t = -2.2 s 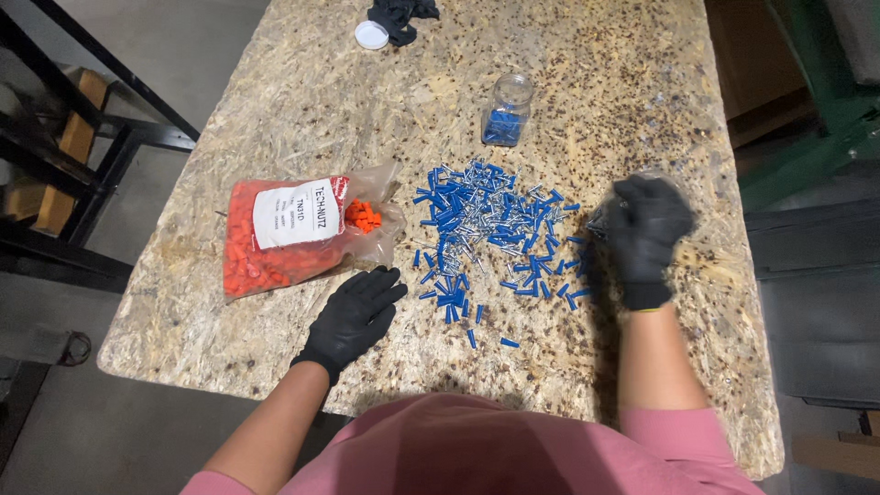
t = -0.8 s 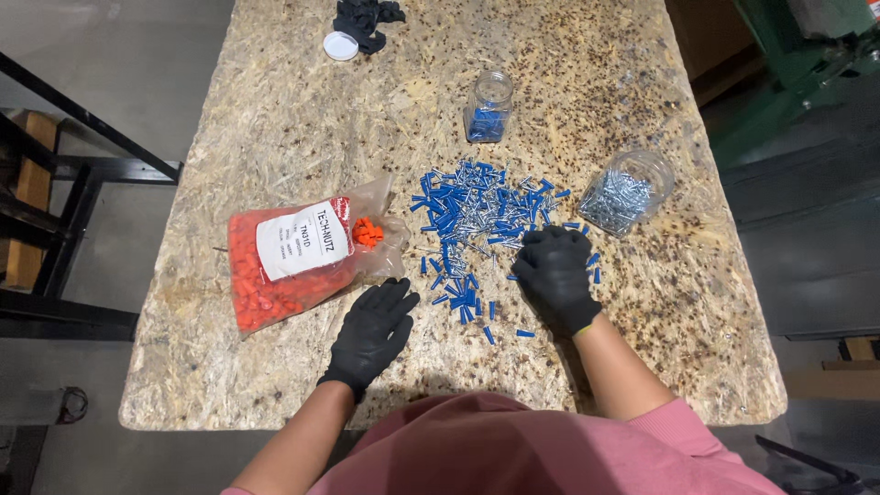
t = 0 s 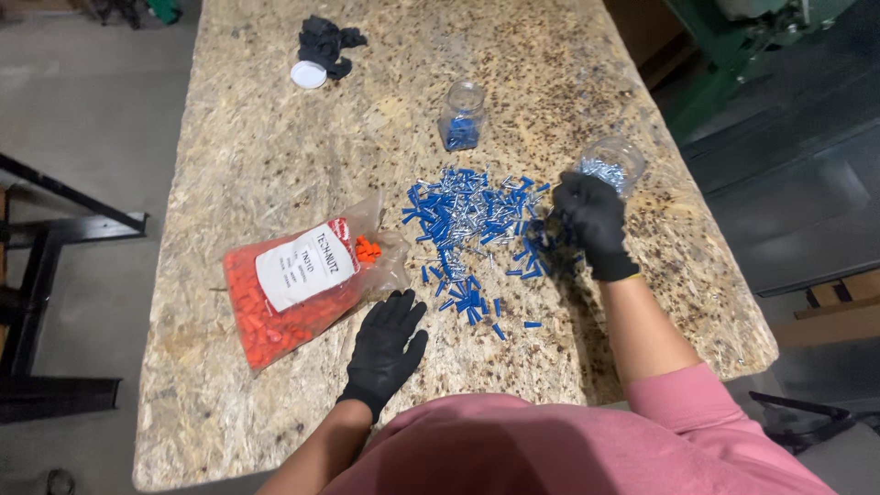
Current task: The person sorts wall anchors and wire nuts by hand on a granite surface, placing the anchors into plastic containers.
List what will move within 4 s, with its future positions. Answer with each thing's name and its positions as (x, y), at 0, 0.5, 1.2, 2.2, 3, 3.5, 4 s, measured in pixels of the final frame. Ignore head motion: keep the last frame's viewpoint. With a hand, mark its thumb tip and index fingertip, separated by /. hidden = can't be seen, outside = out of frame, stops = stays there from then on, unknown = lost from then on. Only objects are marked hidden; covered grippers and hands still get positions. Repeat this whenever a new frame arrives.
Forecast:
small silver screw: hidden hidden hidden hidden (614, 171) (618, 150) hidden
right hand: (550, 186)/(558, 180) (625, 151)/(625, 156) (503, 247)/(515, 246) (513, 267)/(511, 264) (601, 164)/(597, 168) (624, 158)/(625, 147) (580, 157)/(578, 153)

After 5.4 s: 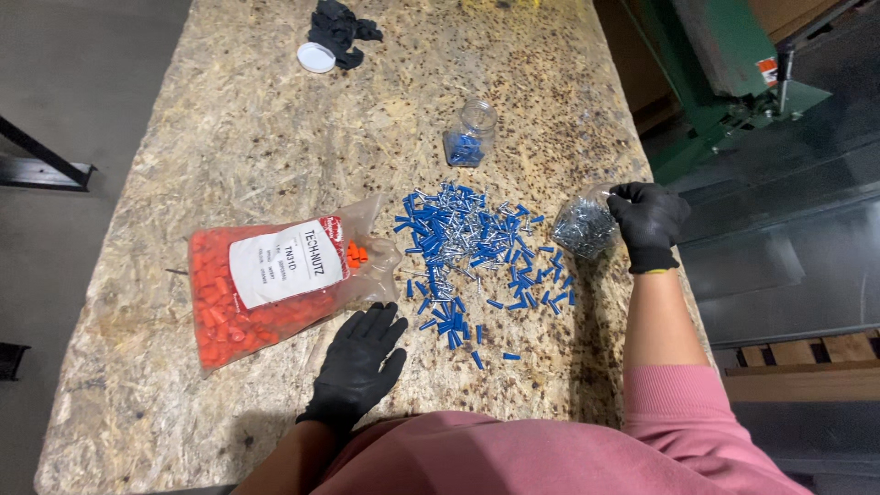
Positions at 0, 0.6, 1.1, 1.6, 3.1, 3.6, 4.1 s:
right hand: (608, 197)/(613, 191) (526, 231)/(534, 238) (559, 211)/(559, 203) (572, 210)/(569, 200) (525, 226)/(532, 244) (521, 232)/(534, 243) (568, 234)/(567, 242)

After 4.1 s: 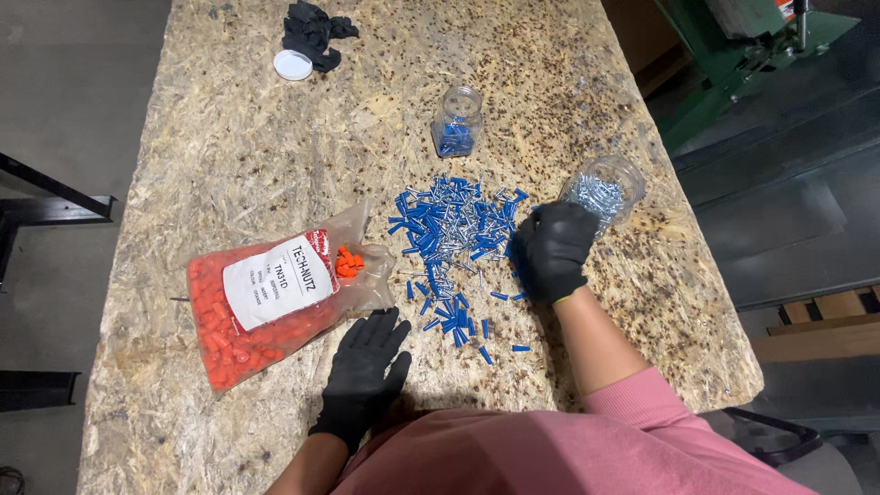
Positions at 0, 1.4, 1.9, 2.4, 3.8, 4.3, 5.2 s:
right hand: (557, 222)/(559, 228) (633, 174)/(637, 193) (557, 205)/(557, 199) (494, 269)/(493, 262) (487, 261)/(486, 259) (569, 192)/(576, 192) (472, 284)/(485, 280)

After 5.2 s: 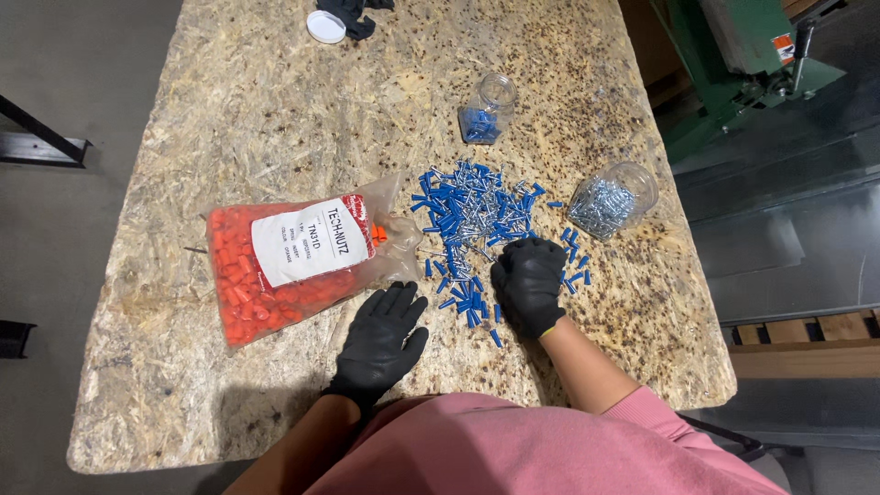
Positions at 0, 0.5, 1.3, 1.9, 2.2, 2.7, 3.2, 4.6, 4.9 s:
left hand: (423, 333)/(425, 301) (423, 332)/(424, 300) (422, 332)/(424, 300) (422, 333)/(424, 300) (420, 332)/(424, 300) (421, 330)/(425, 299) (418, 327)/(427, 301) (392, 349)/(392, 311) (395, 349)/(395, 311)
right hand: (491, 267)/(503, 266) (636, 185)/(643, 189) (511, 251)/(517, 249) (630, 180)/(639, 199) (600, 198)/(602, 186) (513, 248)/(519, 250) (619, 184)/(622, 189) (537, 255)/(552, 282) (486, 261)/(503, 282)

